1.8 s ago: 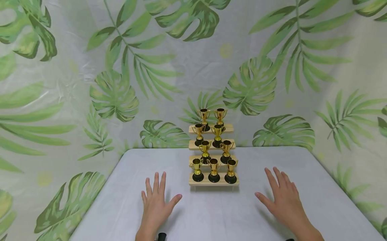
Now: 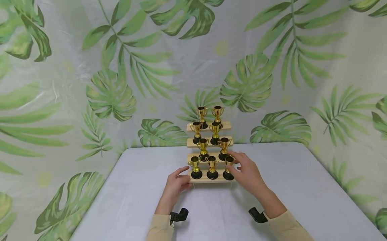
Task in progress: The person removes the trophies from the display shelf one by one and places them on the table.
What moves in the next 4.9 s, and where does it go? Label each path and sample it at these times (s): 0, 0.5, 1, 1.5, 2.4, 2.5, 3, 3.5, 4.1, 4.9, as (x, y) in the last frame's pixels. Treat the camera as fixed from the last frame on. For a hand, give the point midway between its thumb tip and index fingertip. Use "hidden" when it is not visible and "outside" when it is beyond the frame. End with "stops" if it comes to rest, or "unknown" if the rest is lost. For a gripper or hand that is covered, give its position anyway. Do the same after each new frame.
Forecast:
small gold trophy with black base: (229, 168) (229, 168) (229, 168) (228, 169) (238, 161) (240, 159) (249, 156) (249, 160) (248, 163) (246, 166)
right hand: (229, 158) (228, 158) (228, 161) (229, 161) (239, 154) (241, 153) (250, 148) (251, 151) (249, 155) (247, 159)

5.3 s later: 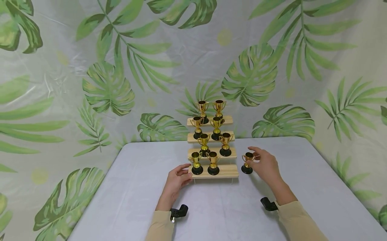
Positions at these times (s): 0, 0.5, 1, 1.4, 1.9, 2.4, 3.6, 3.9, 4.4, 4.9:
right hand: (249, 154) (253, 152) (255, 149) (256, 147) (254, 145) (250, 144) (229, 154) (222, 156) (214, 155) (211, 155)

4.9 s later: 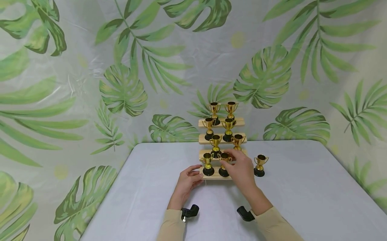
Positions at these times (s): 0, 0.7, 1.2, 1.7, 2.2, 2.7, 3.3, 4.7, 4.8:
small gold trophy with black base: (224, 165) (224, 165) (224, 165) (226, 165) (231, 165) (239, 165) (252, 163) (266, 174) (265, 174)
right hand: (223, 156) (223, 156) (223, 156) (225, 156) (228, 155) (237, 156) (251, 153) (264, 167) (264, 167)

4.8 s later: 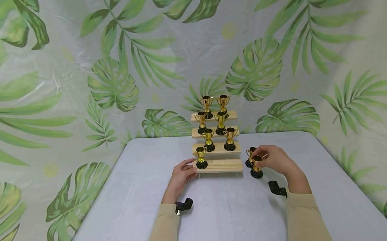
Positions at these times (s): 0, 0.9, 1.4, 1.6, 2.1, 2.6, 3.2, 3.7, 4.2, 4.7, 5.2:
right hand: (255, 160) (257, 160) (259, 158) (259, 155) (252, 149) (234, 152) (215, 155) (206, 150) (199, 151) stops

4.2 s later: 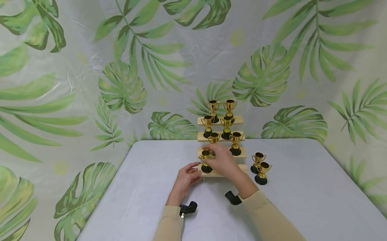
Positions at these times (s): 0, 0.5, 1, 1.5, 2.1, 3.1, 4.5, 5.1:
small gold trophy with black base: (206, 162) (206, 162) (206, 163) (207, 164) (210, 164) (226, 171) (259, 179) (268, 183)
right hand: (205, 154) (204, 155) (204, 155) (206, 156) (208, 157) (225, 162) (259, 168) (268, 172)

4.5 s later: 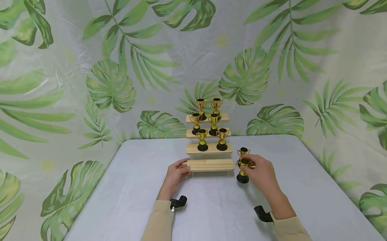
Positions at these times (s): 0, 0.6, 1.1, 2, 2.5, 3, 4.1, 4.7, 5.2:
small gold trophy with black base: (244, 171) (252, 175) (252, 177) stops
right hand: (243, 161) (252, 165) (253, 166) (253, 169) (253, 169) (254, 169) (246, 151) (236, 137) (227, 130)

